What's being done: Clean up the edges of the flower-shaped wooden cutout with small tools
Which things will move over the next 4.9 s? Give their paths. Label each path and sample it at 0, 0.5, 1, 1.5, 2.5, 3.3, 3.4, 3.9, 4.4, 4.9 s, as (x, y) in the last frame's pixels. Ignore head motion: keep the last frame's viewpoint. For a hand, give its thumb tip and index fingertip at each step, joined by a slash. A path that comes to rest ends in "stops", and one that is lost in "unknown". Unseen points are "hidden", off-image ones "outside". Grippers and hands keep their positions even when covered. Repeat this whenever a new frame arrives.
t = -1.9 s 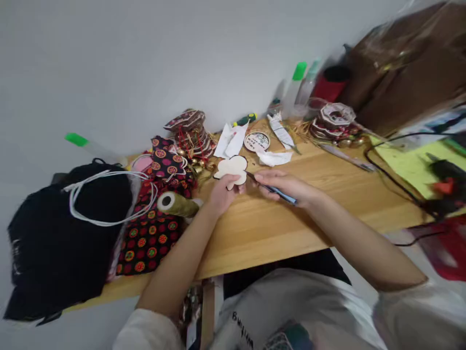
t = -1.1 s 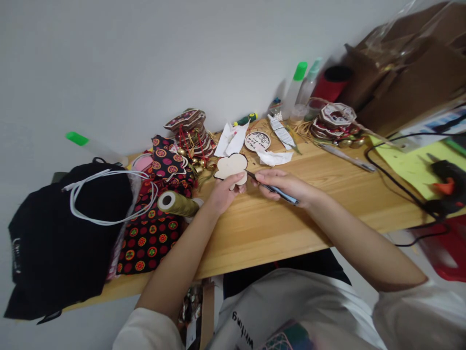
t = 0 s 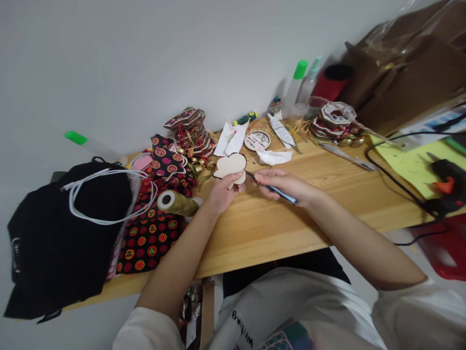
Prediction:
left hand: (246, 173)/(238, 180) (244, 173)/(239, 178) (245, 172)/(238, 178) (245, 174)/(240, 178) (248, 174)/(245, 179) (249, 174)/(245, 180) (248, 175)/(246, 179) (249, 174)/(244, 176) (251, 177)/(248, 183) (249, 175)/(247, 180)

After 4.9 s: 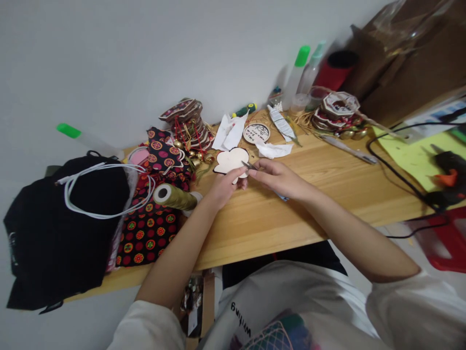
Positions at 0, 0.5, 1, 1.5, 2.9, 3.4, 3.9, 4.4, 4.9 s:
flower-shaped wooden cutout with patterned fabric: (232, 161) (229, 161) (229, 162) (230, 162) (228, 160) (227, 161) (241, 171) (233, 158) (235, 159)
blue-handled thread snips: (265, 181) (263, 179) (262, 179) (262, 182) (268, 177) (271, 174) (270, 171) (269, 172) (268, 175)
left hand: (248, 168)/(245, 173) (245, 165)/(242, 169) (246, 166)/(242, 170) (247, 168)/(243, 172) (244, 164)/(243, 170) (243, 165)/(243, 171) (255, 177)/(253, 173) (237, 157)/(237, 165) (237, 159)/(238, 161)
right hand: (247, 172)/(253, 178) (248, 169)/(254, 173) (246, 175)/(252, 175) (247, 178)/(252, 179) (258, 157)/(255, 170) (258, 154)/(259, 166) (250, 166)/(259, 171) (263, 147)/(252, 172) (255, 155)/(257, 175)

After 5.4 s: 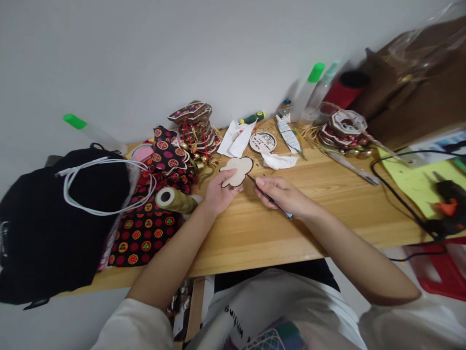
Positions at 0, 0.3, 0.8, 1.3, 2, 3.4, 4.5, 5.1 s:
flower-shaped wooden cutout with patterned fabric: (237, 171) (237, 172) (237, 171) (238, 173) (238, 172) (243, 181) (238, 168) (238, 168)
blue-handled thread snips: (269, 197) (270, 199) (270, 199) (271, 199) (271, 199) (277, 189) (274, 184) (274, 185)
left hand: (237, 171)/(236, 173) (237, 170)/(239, 166) (236, 170)/(238, 166) (237, 171)/(238, 165) (237, 171)/(239, 168) (248, 185)/(245, 180) (247, 178)/(236, 180) (247, 178)/(236, 182)
right hand: (256, 180)/(259, 199) (255, 184)/(263, 201) (256, 184)/(260, 203) (256, 186)/(260, 204) (256, 187)/(259, 203) (259, 171)/(263, 186) (259, 175)/(267, 187) (256, 180)/(261, 189)

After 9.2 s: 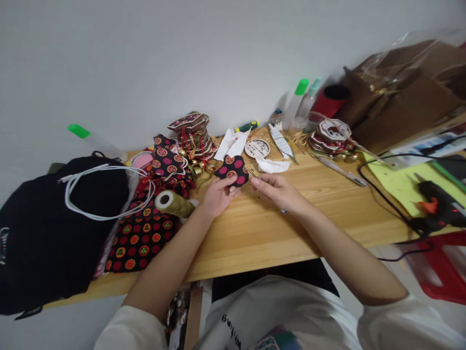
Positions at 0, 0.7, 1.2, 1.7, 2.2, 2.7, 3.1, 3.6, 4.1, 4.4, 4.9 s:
flower-shaped wooden cutout with patterned fabric: (232, 172) (232, 172) (233, 172) (234, 172) (235, 172) (235, 172) (234, 172) (235, 173) (235, 172) (236, 173) (241, 178)
blue-handled thread snips: (266, 191) (266, 190) (265, 191) (266, 190) (266, 190) (267, 191) (265, 191) (265, 191) (266, 190) (267, 190) (272, 181)
left hand: (239, 178)/(227, 183) (239, 179)/(229, 182) (240, 179)/(229, 183) (241, 179)/(231, 183) (241, 179)/(231, 182) (241, 180)/(231, 183) (241, 180)/(231, 183) (241, 180)/(230, 184) (242, 180)/(231, 184) (243, 181)/(236, 186) (247, 185)/(240, 187)
right hand: (252, 179)/(257, 192) (250, 182)/(254, 186) (249, 182)/(254, 186) (249, 183)/(256, 187) (249, 182)/(257, 187) (250, 182)/(257, 188) (249, 182)/(256, 188) (249, 182)/(256, 188) (250, 182)/(258, 188) (250, 181)/(258, 188) (268, 160)/(263, 170)

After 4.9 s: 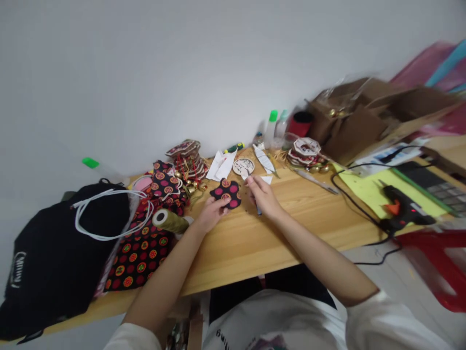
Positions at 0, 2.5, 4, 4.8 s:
flower-shaped wooden cutout with patterned fabric: (227, 193) hidden (233, 210) (242, 213)
left hand: (232, 200)/(227, 202) (254, 267)/(249, 246) (245, 238)/(233, 213) (244, 234)/(239, 220)

